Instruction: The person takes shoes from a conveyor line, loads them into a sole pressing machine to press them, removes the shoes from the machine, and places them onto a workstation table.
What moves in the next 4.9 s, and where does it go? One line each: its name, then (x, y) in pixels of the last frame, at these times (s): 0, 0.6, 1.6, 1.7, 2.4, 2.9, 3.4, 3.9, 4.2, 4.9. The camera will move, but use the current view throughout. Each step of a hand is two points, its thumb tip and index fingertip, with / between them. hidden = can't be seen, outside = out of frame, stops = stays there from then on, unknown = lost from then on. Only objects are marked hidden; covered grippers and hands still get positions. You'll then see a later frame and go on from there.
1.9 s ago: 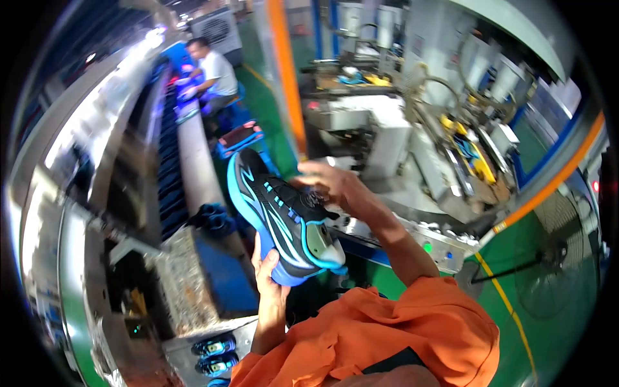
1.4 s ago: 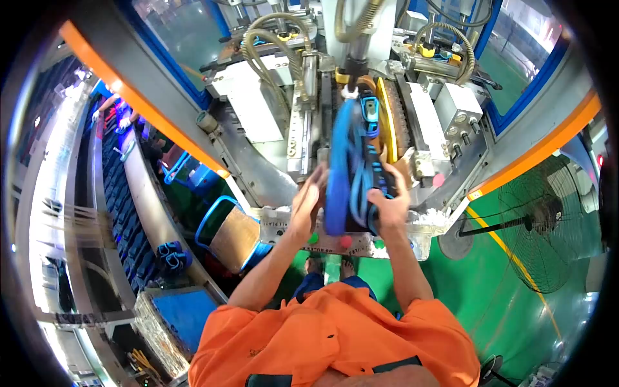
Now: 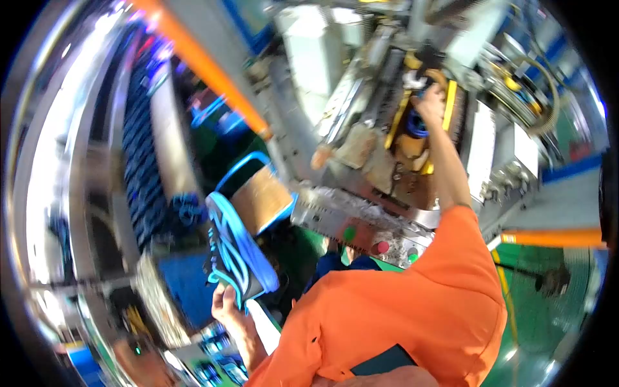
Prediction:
black and blue sneaker: (420, 111) (410, 160) hidden hidden hidden hidden hidden hidden hidden hidden
black and blue sneaker: (237, 252) (260, 346) (224, 350) stops
black and blue sneaker: hidden hidden (97, 360) (97, 360) (105, 370) (121, 378) (379, 261) (507, 245) (526, 207) (451, 134)
black and blue sneaker: hidden hidden hidden hidden hidden hidden (509, 218) (474, 129) (469, 139) (300, 256)
left hand: (231, 289)/(227, 284) (264, 360)/(266, 359) (231, 350)/(231, 356) (233, 348)/(233, 353) (225, 352)/(223, 347) (149, 369)/(147, 348) (368, 288)/(351, 255) (467, 145)/(456, 135) (453, 138)/(449, 136) (270, 290)/(265, 280)
right hand: (419, 100)/(434, 89) (312, 215)/(308, 209) (93, 320)/(89, 321) (91, 338)/(87, 340) (108, 368)/(98, 372) (88, 373)/(77, 354) (392, 284)/(410, 243) (510, 262)/(521, 255) (532, 218)/(543, 215) (449, 127)/(466, 117)

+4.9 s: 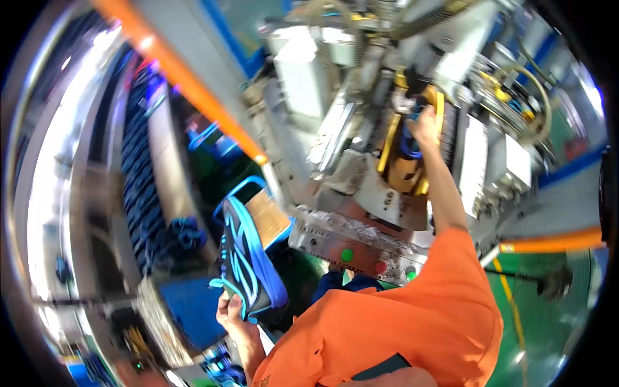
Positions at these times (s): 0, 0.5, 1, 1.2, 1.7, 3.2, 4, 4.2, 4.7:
black and blue sneaker: (414, 131) (409, 143) hidden hidden hidden hidden hidden hidden hidden
black and blue sneaker: (249, 261) (256, 324) (232, 375) (231, 369) (210, 384) (240, 344) (236, 318) stops
black and blue sneaker: hidden hidden hidden hidden (112, 385) (92, 340) (148, 321) (175, 318) (393, 229)
left hand: (238, 299)/(235, 290) (259, 341)/(258, 338) (243, 383)/(246, 384) (237, 376)/(241, 377) outside (239, 358)/(243, 359) (234, 342)/(235, 335) (206, 351)/(203, 324) (360, 245)/(358, 218)
right hand: (410, 124)/(426, 110) (329, 224)/(323, 220) (156, 278)/(151, 277) (125, 320)/(122, 322) (99, 367)/(98, 371) (99, 329)/(86, 320) (150, 315)/(134, 306) (171, 331)/(151, 306) (403, 266)/(423, 232)

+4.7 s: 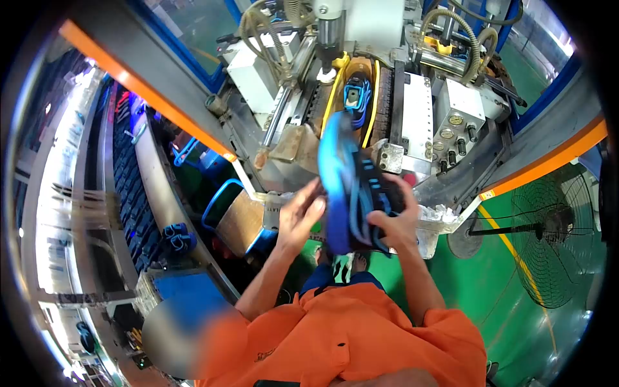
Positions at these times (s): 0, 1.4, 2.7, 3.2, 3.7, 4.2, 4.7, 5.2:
black and blue sneaker: (356, 186) (339, 91) hidden hidden hidden (142, 243) hidden hidden
black and blue sneaker: (356, 99) (207, 253) outside stops
black and blue sneaker: hidden hidden outside (113, 381) (106, 385) (170, 321) (360, 206) (469, 193)
black and blue sneaker: hidden hidden hidden hidden hidden (439, 166) (439, 166) (395, 110)
left hand: (321, 200)/(317, 179) (198, 280)/(200, 276) outside outside outside/(170, 379) (167, 343)/(166, 316) (341, 229)/(328, 200) (400, 124)/(388, 120)
right hand: (370, 215)/(384, 179) (327, 104)/(337, 87) outside (110, 379)/(100, 375) (79, 365)/(78, 363) (153, 316)/(140, 294) (378, 224)/(386, 188) (475, 208)/(494, 201)

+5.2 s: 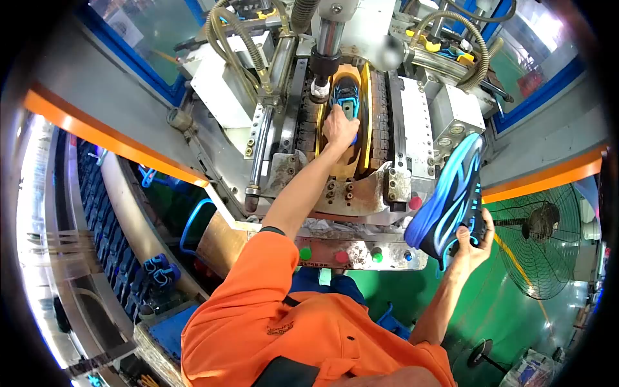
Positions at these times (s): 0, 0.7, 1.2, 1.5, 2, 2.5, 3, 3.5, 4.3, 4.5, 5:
black and blue sneaker: hidden hidden hidden hidden hidden hidden hidden hidden (441, 142) (406, 116) (361, 157)
black and blue sneaker: (451, 201) (336, 117) (328, 126) (328, 126) (328, 126) (328, 126) (328, 126) (328, 126) hidden hidden hidden
black and blue sneaker: (345, 104) (201, 228) (218, 328) (249, 371) outside outside outside stops
black and blue sneaker: hidden hidden hidden hidden outside outside hidden outside (447, 204) (474, 223) (453, 123)
left hand: (354, 118)/(339, 116) (192, 275)/(192, 261) (237, 351)/(228, 347) (258, 385)/(259, 381) outside outside outside outside/(180, 380) (411, 189)/(400, 168) (411, 133)/(395, 124) (336, 166)/(336, 158)
right hand: (460, 223)/(482, 209) (331, 99)/(347, 85) (271, 232)/(264, 226) (264, 234)/(260, 229) (118, 382)/(117, 384) outside unknown

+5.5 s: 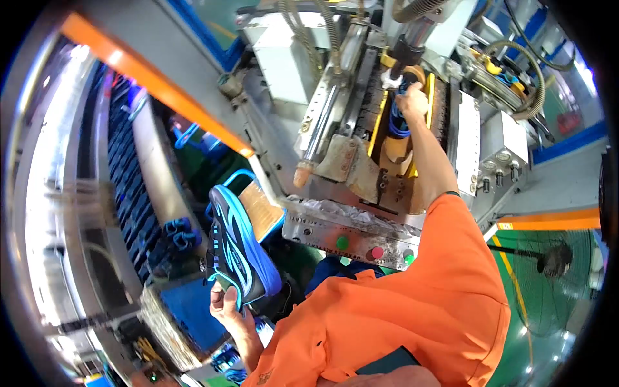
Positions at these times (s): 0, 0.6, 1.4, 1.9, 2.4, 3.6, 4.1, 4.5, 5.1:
black and blue sneaker: (240, 247) (274, 337) (226, 386) (220, 384) stops
black and blue sneaker: hidden hidden hidden hidden hidden (492, 128) (446, 90) (414, 130) (290, 284)
black and blue sneaker: hidden (121, 380) (121, 380) (125, 382) outside (495, 201) (526, 196) (458, 92) (436, 100)
left hand: (235, 290)/(226, 279) (284, 346)/(280, 342) (231, 386)/(234, 386) (225, 376)/(229, 381) (223, 377)/(227, 375) (456, 175)/(446, 159) (442, 99)/(435, 93) (374, 158)/(369, 146) (300, 311)/(291, 305)
right hand: (399, 98)/(416, 90) (325, 205)/(320, 198) outside (123, 379)/outside unknown

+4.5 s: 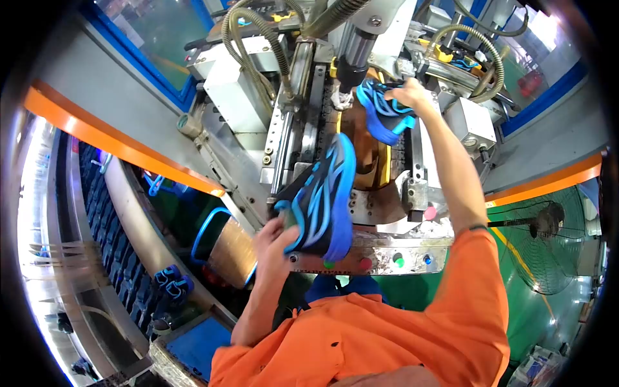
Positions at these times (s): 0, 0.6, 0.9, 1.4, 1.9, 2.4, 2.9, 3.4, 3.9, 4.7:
black and blue sneaker: (321, 201) (259, 345) (290, 384) outside outside outside outside stops
black and blue sneaker: hidden hidden hidden hidden hidden hidden hidden hidden (445, 198) (384, 149)
black and blue sneaker: (385, 109) (364, 125) (364, 125) hidden hidden hidden hidden hidden hidden hidden
black and blue sneaker: hidden hidden hidden hidden outside outside hidden outside (402, 269) (474, 146)
left hand: (294, 231)/(290, 215) (278, 363)/(270, 359) outside/(297, 386) outside outside outside outside outside/(224, 386) (380, 291)/(365, 264) (366, 155)/(363, 152)
right hand: (389, 97)/(406, 88) (325, 209)/(319, 202) (302, 252)/(296, 250) outside outside outside unknown

